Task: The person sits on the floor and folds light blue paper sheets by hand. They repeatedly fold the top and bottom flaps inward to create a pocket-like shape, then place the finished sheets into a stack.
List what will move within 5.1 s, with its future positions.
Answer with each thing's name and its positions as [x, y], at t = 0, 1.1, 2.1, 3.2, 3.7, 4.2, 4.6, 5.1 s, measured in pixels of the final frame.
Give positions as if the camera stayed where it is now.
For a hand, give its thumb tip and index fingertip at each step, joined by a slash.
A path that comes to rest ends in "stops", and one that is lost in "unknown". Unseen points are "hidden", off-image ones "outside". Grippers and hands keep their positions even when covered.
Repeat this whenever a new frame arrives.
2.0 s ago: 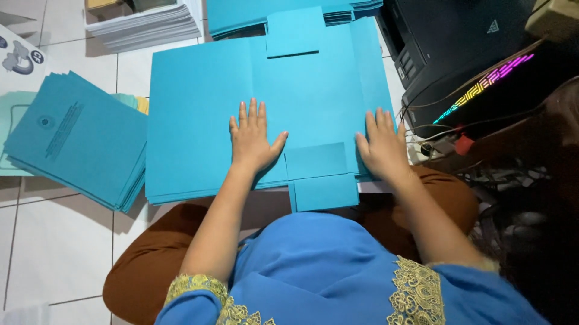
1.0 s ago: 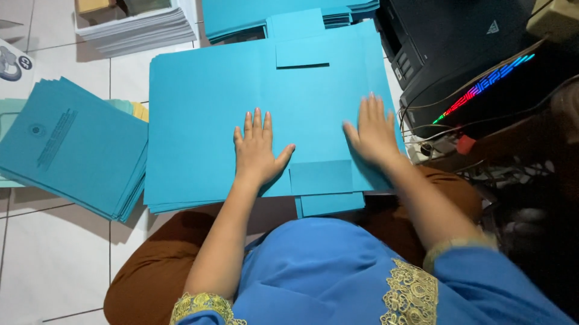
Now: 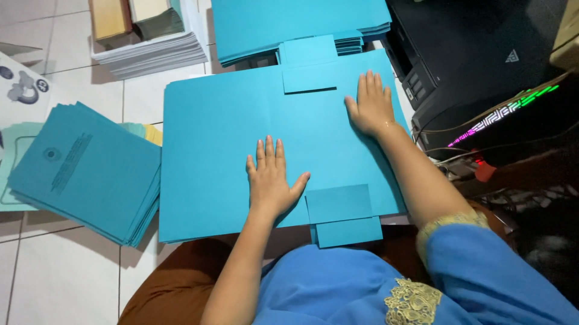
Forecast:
left hand: [308, 176]/[279, 144] [293, 95]/[281, 75] [308, 179]/[291, 146] [301, 190]/[280, 159] [295, 186]/[278, 158] stops
right hand: [346, 100]/[362, 79] [359, 192]/[376, 160] [360, 198]/[372, 163] [338, 243]/[347, 174] [344, 227]/[354, 182] [308, 220]/[307, 187] [360, 191]/[377, 163] [355, 198]/[367, 170]

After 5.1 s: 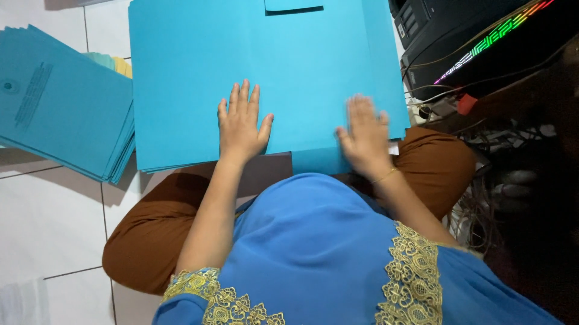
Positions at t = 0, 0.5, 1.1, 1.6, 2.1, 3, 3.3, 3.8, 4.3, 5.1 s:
left hand: [272, 115]/[258, 88] [324, 74]/[304, 41] outside outside outside outside [336, 2]/outside [273, 57]/[250, 30] [295, 136]/[272, 104] [297, 132]/[277, 103]
right hand: [335, 129]/[348, 101] [365, 124]/[381, 94] [365, 123]/[380, 92] [367, 121]/[382, 91] [367, 122]/[381, 91] [367, 121]/[382, 91] [367, 121]/[382, 92] [364, 122]/[380, 93] [337, 72]/[365, 47] [335, 125]/[356, 98]

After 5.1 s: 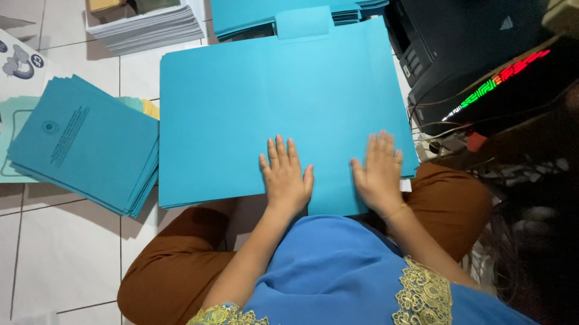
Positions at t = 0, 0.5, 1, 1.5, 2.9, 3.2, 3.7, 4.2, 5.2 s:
light blue paper folder with printed emblem: [83, 144] [83, 144] [83, 144] [83, 144] [83, 144] [83, 144] [83, 144] [83, 144] [97, 146]
left hand: [312, 168]/[294, 141] [326, 177]/[318, 146] [327, 174]/[319, 144] [322, 172]/[319, 144] [333, 180]/[330, 149] [302, 166]/[280, 138] [302, 165]/[279, 137] [328, 174]/[322, 145] [109, 192]/[102, 196]
right hand: [348, 161]/[368, 136] [348, 133]/[369, 106] [339, 79]/[355, 56] [327, 172]/[330, 146] [336, 163]/[340, 138] [348, 111]/[370, 88] [342, 88]/[357, 64] [332, 174]/[329, 149] [173, 144]/[158, 130]

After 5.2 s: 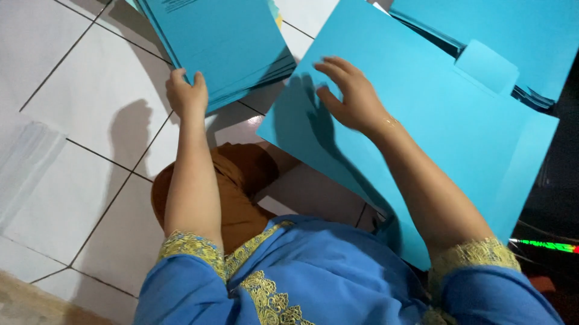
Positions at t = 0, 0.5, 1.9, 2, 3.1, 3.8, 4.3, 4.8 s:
light blue paper folder with printed emblem: [215, 23] [201, 11] [478, 156] [466, 166] [443, 142] [420, 135] [398, 128] [417, 128]
left hand: [198, 74]/[186, 71] [203, 80]/[184, 79] [386, 198]/[379, 162] [382, 202]/[374, 167] [347, 171]/[342, 189] [437, 113]/[441, 79] [432, 109]/[427, 76] [432, 110]/[429, 75]
right hand: [319, 90]/[315, 67] [277, 68]/[279, 41] [466, 264]/[474, 246] [458, 263]/[465, 244] [474, 252]/[467, 244] [458, 249]/[471, 217] [495, 121]/[523, 116] [455, 223]/[483, 213]

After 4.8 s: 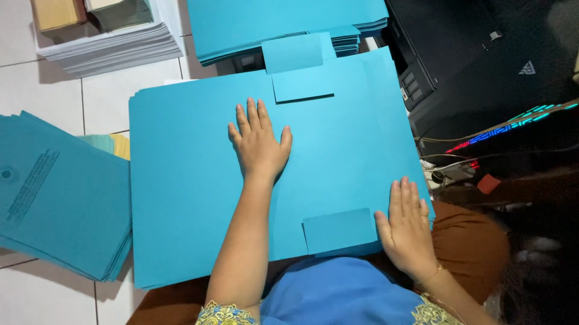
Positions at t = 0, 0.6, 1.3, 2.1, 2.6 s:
light blue paper folder with printed emblem: [273, 170] [269, 166] [268, 166] [282, 165] [288, 160]
left hand: [286, 127]/[258, 102] [286, 128]/[259, 104] [284, 125]/[255, 101] [289, 117]/[267, 92] [285, 143]/[273, 114]
right hand: [378, 208]/[395, 177] [354, 130]/[375, 105] [341, 83]/[360, 60] [367, 185]/[385, 157] [369, 185]/[386, 157]

